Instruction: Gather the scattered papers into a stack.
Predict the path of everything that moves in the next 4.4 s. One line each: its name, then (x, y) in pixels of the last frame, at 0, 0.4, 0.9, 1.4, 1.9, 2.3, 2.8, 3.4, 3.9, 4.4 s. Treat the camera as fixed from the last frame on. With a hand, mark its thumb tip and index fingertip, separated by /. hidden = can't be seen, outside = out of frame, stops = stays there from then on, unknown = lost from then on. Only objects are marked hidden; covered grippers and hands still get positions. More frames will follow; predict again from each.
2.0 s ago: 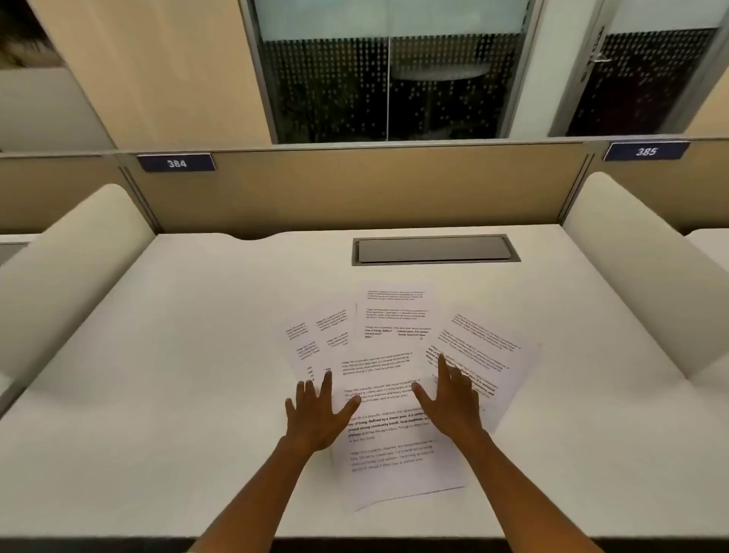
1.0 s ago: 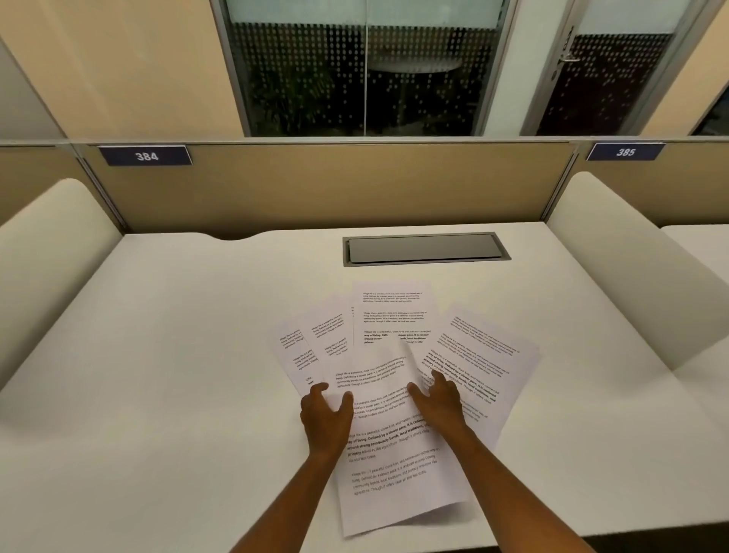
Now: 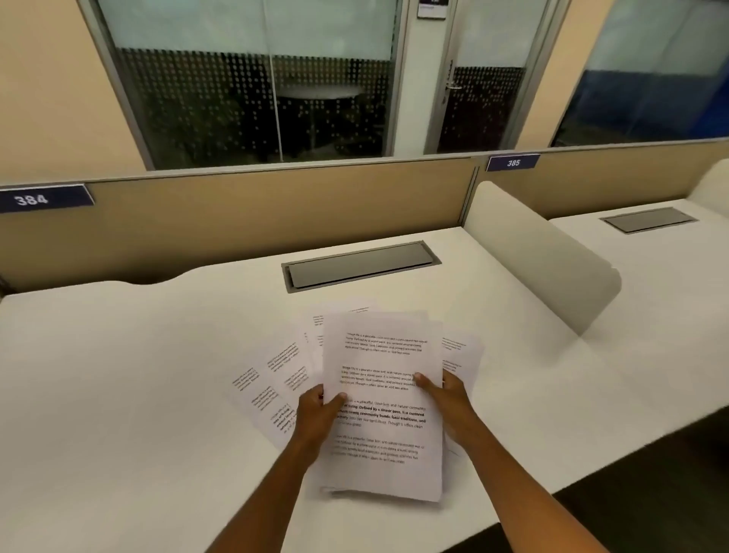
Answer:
stack of printed white papers: (380, 404) (411, 405) (429, 394) (426, 392) (431, 394) (424, 392) (402, 375) (378, 382) stops
left hand: (346, 394)/(344, 386) (377, 383)/(376, 383) (399, 371)/(392, 367) (410, 364)/(390, 361) (413, 367)/(388, 357) (405, 371)/(397, 362) (376, 357)/(369, 350) (353, 357)/(337, 368) (348, 353)/(337, 360) (351, 360)/(321, 358)
right hand: (412, 375)/(415, 369) (445, 406)/(445, 396) (467, 380)/(470, 383) (456, 370)/(465, 372) (455, 363)/(477, 367) (446, 357)/(464, 363) (427, 355)/(426, 352) (395, 349)/(399, 346) (391, 350)/(395, 350) (389, 349)/(393, 346)

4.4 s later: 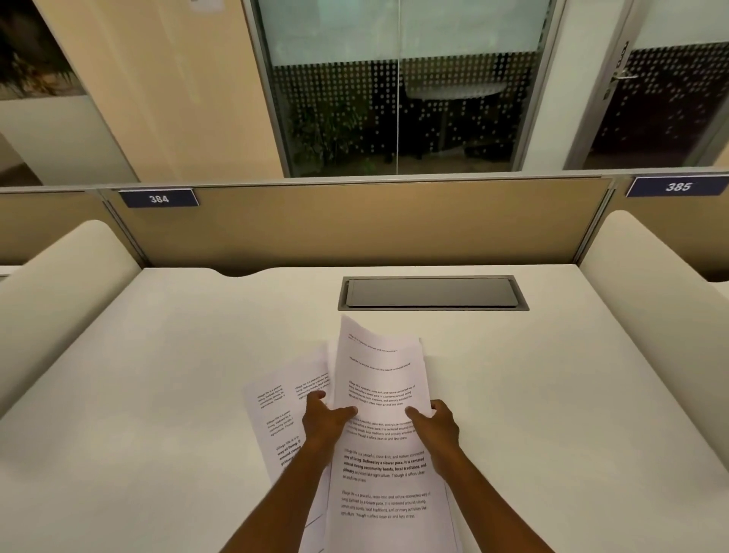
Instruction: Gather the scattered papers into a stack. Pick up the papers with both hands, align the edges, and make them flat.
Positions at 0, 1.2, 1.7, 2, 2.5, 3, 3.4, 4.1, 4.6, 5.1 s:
stack of printed white papers: (385, 442) (330, 444) (325, 444) (328, 440) (323, 445) (324, 415) (345, 351) (358, 314) (351, 339) (349, 343)
left hand: (358, 409)/(330, 396) (285, 421)/(272, 425) (292, 410)/(272, 414) (301, 408)/(278, 415) (287, 421)/(275, 410) (290, 389)/(284, 372) (310, 334)/(307, 318) (318, 314)/(308, 295) (309, 318)/(303, 306) (291, 292)/(308, 307)
right hand: (408, 409)/(420, 404) (351, 416)/(372, 395) (338, 407)/(370, 391) (342, 397)/(373, 397) (354, 415)/(367, 415) (362, 401)/(378, 391) (382, 339)/(392, 328) (393, 319)/(411, 302) (381, 329)/(405, 316) (398, 305)/(403, 306)

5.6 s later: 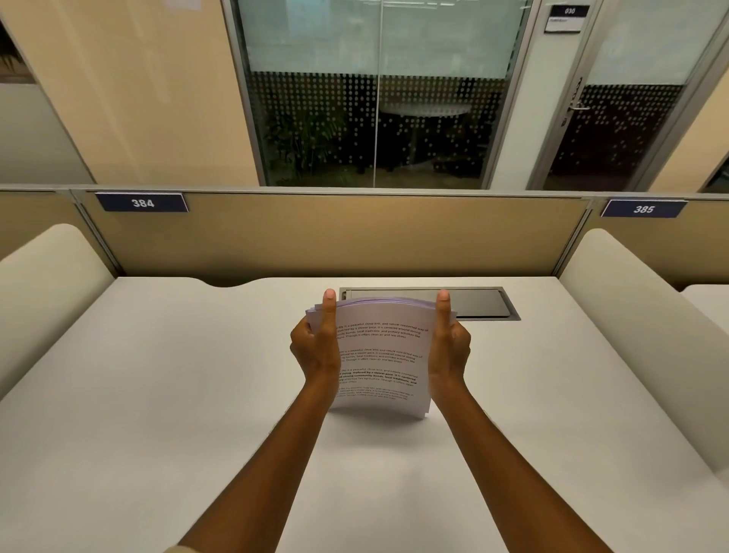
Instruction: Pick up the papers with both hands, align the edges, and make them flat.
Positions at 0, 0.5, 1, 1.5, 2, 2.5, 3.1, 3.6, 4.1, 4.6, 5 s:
stack of printed white papers: (382, 356) (380, 355) (380, 354) (376, 352) (376, 343) (376, 346) (381, 347) (371, 320) (372, 333) (385, 338) (375, 355)
left hand: (323, 296)/(337, 315) (323, 299)/(339, 319) (325, 295)/(338, 316) (349, 342)/(339, 329) (341, 338)/(334, 324) (338, 358)/(334, 342) (344, 354)/(342, 342) (327, 311)/(334, 308) (346, 309)/(348, 308) (314, 337)/(309, 315) (317, 358)/(319, 348)
right hand: (444, 296)/(424, 332) (441, 301)/(424, 328) (445, 299)/(423, 328) (404, 356)/(420, 335) (402, 348)/(417, 327) (403, 361)/(419, 338) (407, 361)/(422, 345) (433, 315)/(457, 297) (416, 317)/(418, 317) (442, 325)/(442, 318) (431, 350)/(432, 341)

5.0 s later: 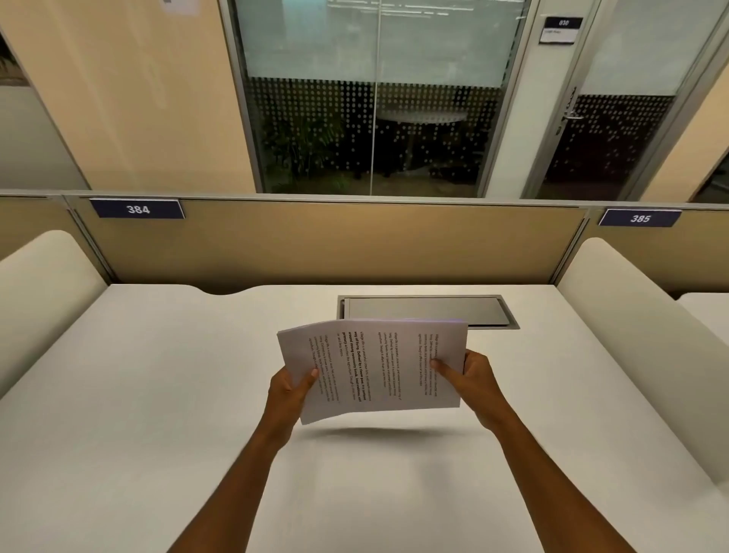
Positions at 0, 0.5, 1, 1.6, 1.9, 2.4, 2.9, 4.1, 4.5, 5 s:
stack of printed white papers: (376, 367) (370, 387) (372, 383) (374, 359) (365, 327) (382, 345) (390, 343) (379, 358) (380, 356) (373, 330)
left hand: (317, 370)/(319, 359) (309, 390)/(310, 375) (308, 385)/(308, 369) (312, 350)/(315, 340) (311, 304)/(321, 297) (344, 303)/(346, 302) (342, 336)/(339, 325) (339, 362)/(335, 348) (340, 363)/(338, 348) (338, 308)/(347, 302)
right hand: (433, 362)/(434, 352) (424, 393)/(427, 378) (426, 389)/(430, 374) (432, 369)/(437, 357) (430, 356)/(435, 344) (406, 321)/(404, 321) (428, 330)/(425, 322) (414, 360)/(418, 347) (413, 362)/(418, 350) (444, 326)/(458, 314)

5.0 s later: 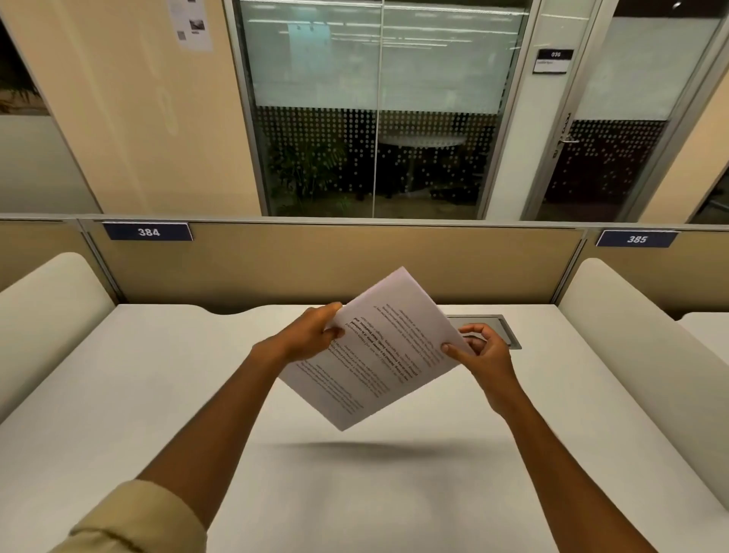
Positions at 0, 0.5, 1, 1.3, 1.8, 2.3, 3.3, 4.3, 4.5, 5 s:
stack of printed white papers: (374, 350) (381, 382) (384, 382) (378, 384) (378, 408) (375, 408) (377, 386) (412, 383) (410, 395) (404, 408)
left hand: (340, 328)/(349, 322) (362, 352)/(357, 348) (320, 363)/(319, 361) (318, 377)/(321, 376) (317, 410)/(317, 398) (314, 410)/(314, 395) (352, 337)/(362, 335) (358, 413)/(361, 407) (357, 424)/(360, 418) (351, 434)/(354, 425)
right hand: (444, 346)/(457, 334) (434, 354)/(430, 352) (444, 365)/(443, 359) (439, 375)/(437, 368) (435, 414)/(438, 398) (431, 420)/(435, 403) (430, 398)/(428, 386) (452, 416)/(448, 405) (450, 426)/(445, 414) (452, 432)/(442, 427)

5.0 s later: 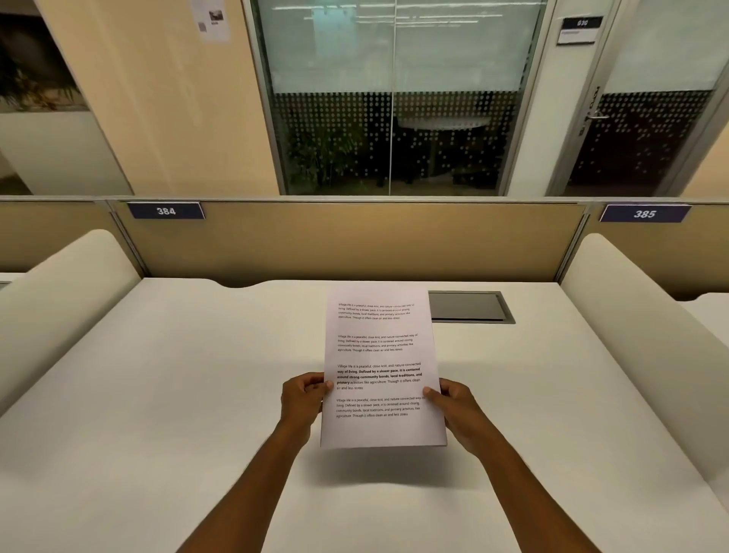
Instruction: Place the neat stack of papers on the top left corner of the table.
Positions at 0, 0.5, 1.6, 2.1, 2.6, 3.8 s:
stack of printed white papers: (380, 366) (354, 371) (175, 340) (144, 329) (141, 312) (141, 309)
left hand: (330, 386)/(333, 379) (305, 388)/(308, 382) (132, 355)/(134, 350) (106, 339)/(106, 336) (97, 321)/(102, 323) (93, 319)/(101, 320)
right hand: (424, 389)/(416, 386) (401, 392)/(393, 390) (210, 363)/(215, 360) (171, 345)/(179, 345) (163, 328)/(164, 325) (159, 322)/(173, 320)

